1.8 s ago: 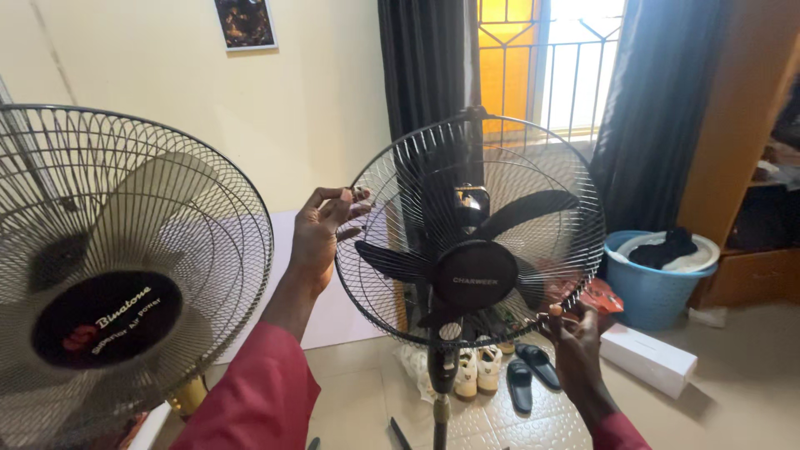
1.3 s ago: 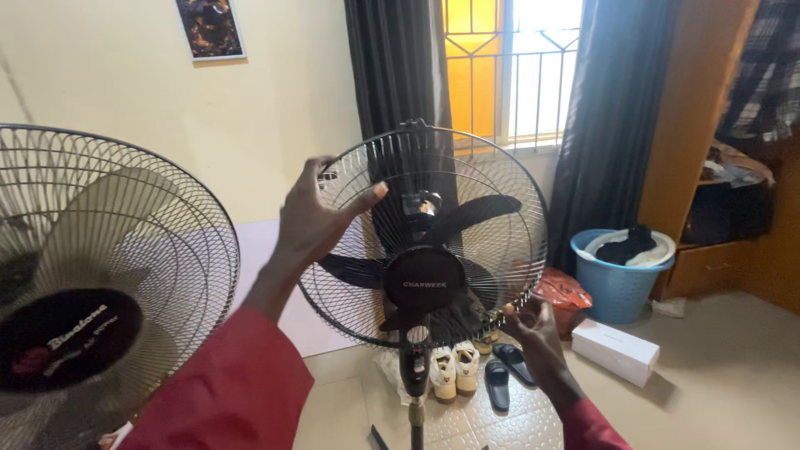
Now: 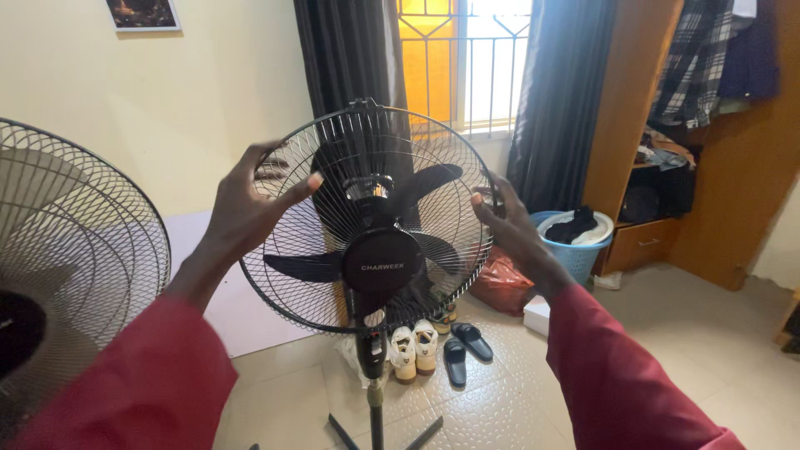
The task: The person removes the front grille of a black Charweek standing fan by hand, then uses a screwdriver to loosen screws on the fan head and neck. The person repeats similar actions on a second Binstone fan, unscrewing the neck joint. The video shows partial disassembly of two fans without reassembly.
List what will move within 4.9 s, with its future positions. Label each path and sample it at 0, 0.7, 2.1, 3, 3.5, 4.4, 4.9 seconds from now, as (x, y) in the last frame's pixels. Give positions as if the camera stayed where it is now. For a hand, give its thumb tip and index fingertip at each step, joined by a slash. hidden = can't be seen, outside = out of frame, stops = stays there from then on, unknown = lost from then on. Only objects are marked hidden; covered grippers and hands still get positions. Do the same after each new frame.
black Charweek standing fan: (380, 262) (366, 269) (361, 278) (366, 275) (372, 271) (364, 275) (392, 296)
left hand: (317, 187)/(281, 149) (266, 207)/(252, 183) (376, 335)/(374, 321) (369, 350)/(358, 314) (373, 344)/(363, 314) (315, 352)/(314, 322) (251, 336)/(205, 294)
right hand: (476, 200)/(481, 178) (492, 193)/(468, 183) (437, 322)/(439, 311) (424, 318)/(418, 298) (421, 322)/(419, 300) (466, 301)/(449, 292) outside

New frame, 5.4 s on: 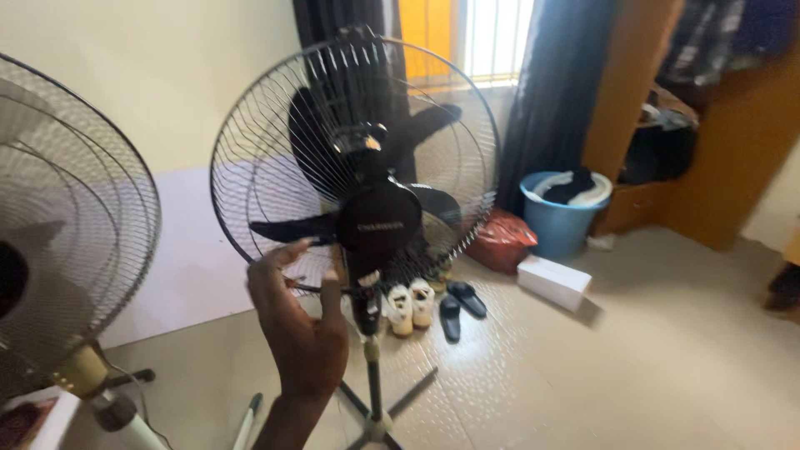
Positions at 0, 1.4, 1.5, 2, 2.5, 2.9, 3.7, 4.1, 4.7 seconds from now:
black Charweek standing fan: (379, 222) outside outside outside outside outside outside outside outside
left hand: (330, 271)/(300, 241) outside outside outside outside outside outside outside outside
right hand: (723, 395)/(715, 383) outside outside outside outside outside outside outside outside/(457, 2)

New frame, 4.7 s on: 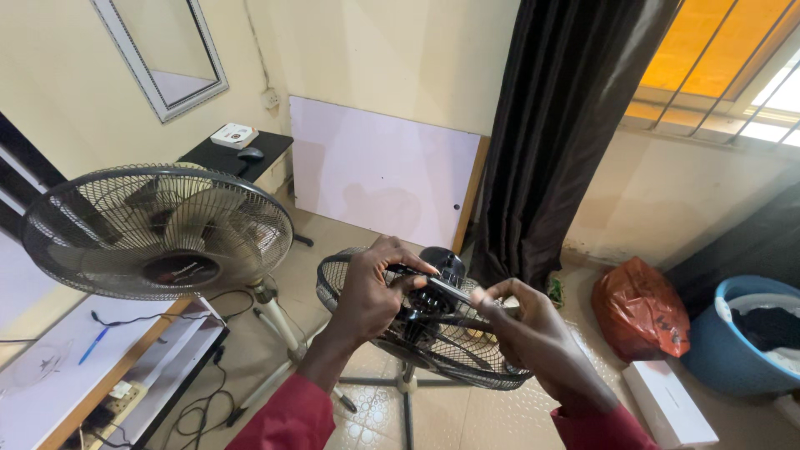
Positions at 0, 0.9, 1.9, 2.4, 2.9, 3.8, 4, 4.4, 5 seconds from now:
black-handled screwdriver: (475, 304) (481, 303) (482, 300) (480, 301) (483, 296) (486, 296) (482, 299) (487, 293) (489, 292)
right hand: (478, 298)/(483, 313) (468, 305)/(477, 304) (466, 310)/(481, 312) (479, 292)/(480, 310) (476, 298)/(484, 299) (477, 298)/(483, 301) (475, 292)/(485, 310) (479, 305)/(484, 289) (478, 303)/(487, 296)

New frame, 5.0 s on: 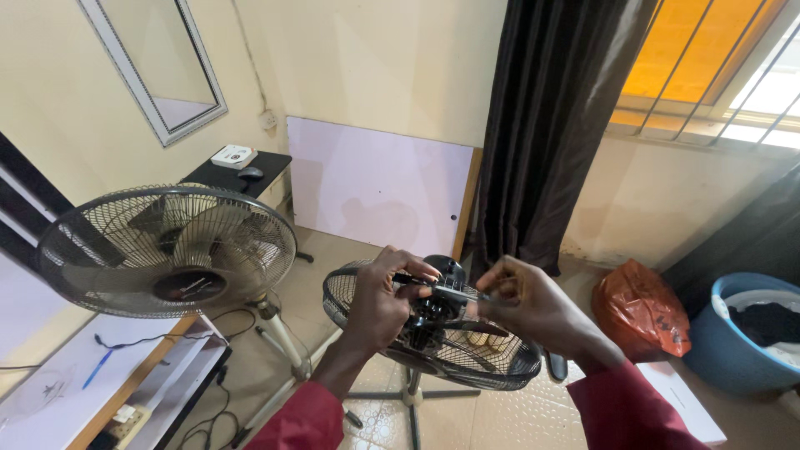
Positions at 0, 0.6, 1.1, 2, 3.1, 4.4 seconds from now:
right hand: (471, 310)/(480, 303) (473, 304)/(476, 298) (470, 305)/(479, 319) (466, 306)/(475, 317) (465, 314)/(478, 307) (473, 307)/(481, 297)

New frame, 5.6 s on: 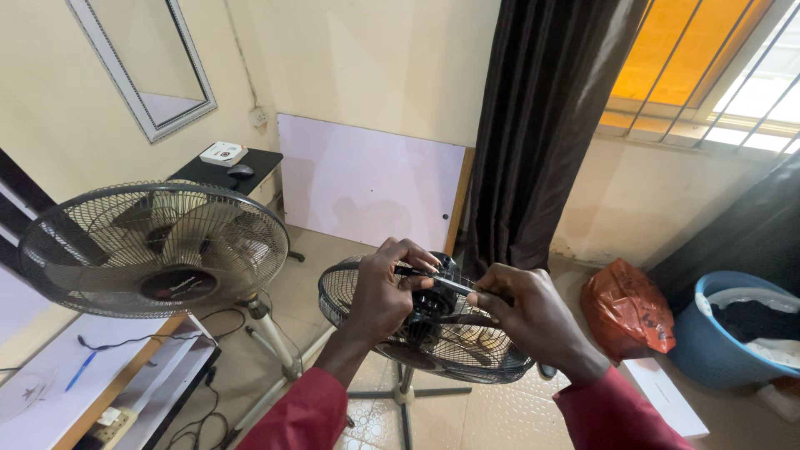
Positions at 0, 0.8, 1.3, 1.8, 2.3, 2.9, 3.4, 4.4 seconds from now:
black Charweek standing fan: (416, 349) (405, 342) (408, 344) (413, 343) (427, 345) (436, 350) (438, 335) (438, 335)
black-handled screwdriver: (478, 295) (556, 333) (538, 338) (535, 343) (531, 355) (523, 374) (468, 449) (254, 224)
left hand: (429, 282)/(434, 264) (361, 261)/(354, 243) (357, 272)/(354, 255) (330, 273)/(309, 253) (324, 273)/(319, 253) (320, 274)/(319, 249) (272, 340)/(276, 324) (11, 261)/(28, 251)
right hand: (469, 296)/(477, 297) (514, 331)/(527, 329) (500, 333)/(514, 332) (490, 340)/(522, 317) (492, 343)/(526, 352) (489, 356)/(516, 370) (449, 423)/(449, 435) (231, 218)/(255, 216)

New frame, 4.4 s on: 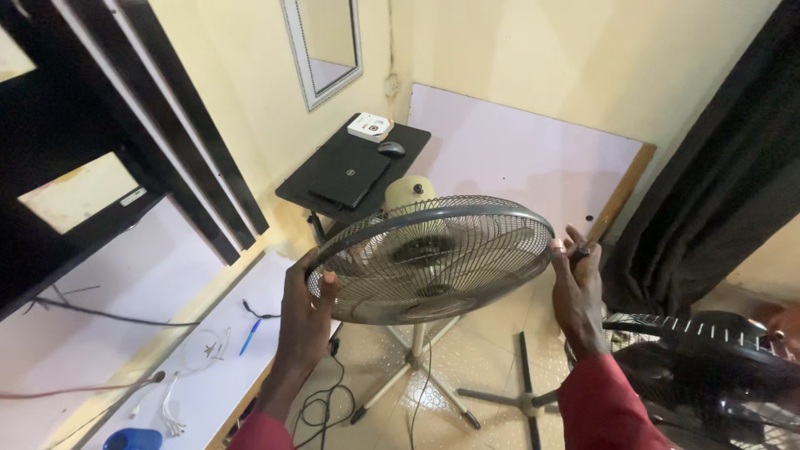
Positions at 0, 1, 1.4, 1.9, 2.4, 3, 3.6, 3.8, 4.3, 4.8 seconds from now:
grey Binatone standing fan: (431, 288) (423, 288) (430, 228) (425, 231) (421, 234) (407, 231) (410, 235) (409, 227) (404, 180) (385, 172)
black-handled screwdriver: (580, 254) (523, 301) (478, 315) (465, 327) (435, 334) (461, 343) (483, 323) (486, 323) (479, 330) (484, 377)
left hand: (331, 275)/(312, 254) (316, 308)/(312, 293) (368, 321)/(381, 306) (369, 333)/(384, 314) (398, 326)/(400, 309) (400, 321)/(399, 312) (368, 320)/(380, 303) (370, 309)/(379, 296) (432, 299)/(411, 281) (434, 291)/(427, 282)
right hand: (558, 245)/(564, 239) (513, 297)/(506, 284) (485, 305)/(468, 288) (470, 314)/(461, 320) (435, 343)/(429, 331) (466, 334)/(457, 330) (478, 313)/(473, 302) (477, 313)/(478, 306) (468, 329)/(471, 317) (474, 365)/(477, 367)

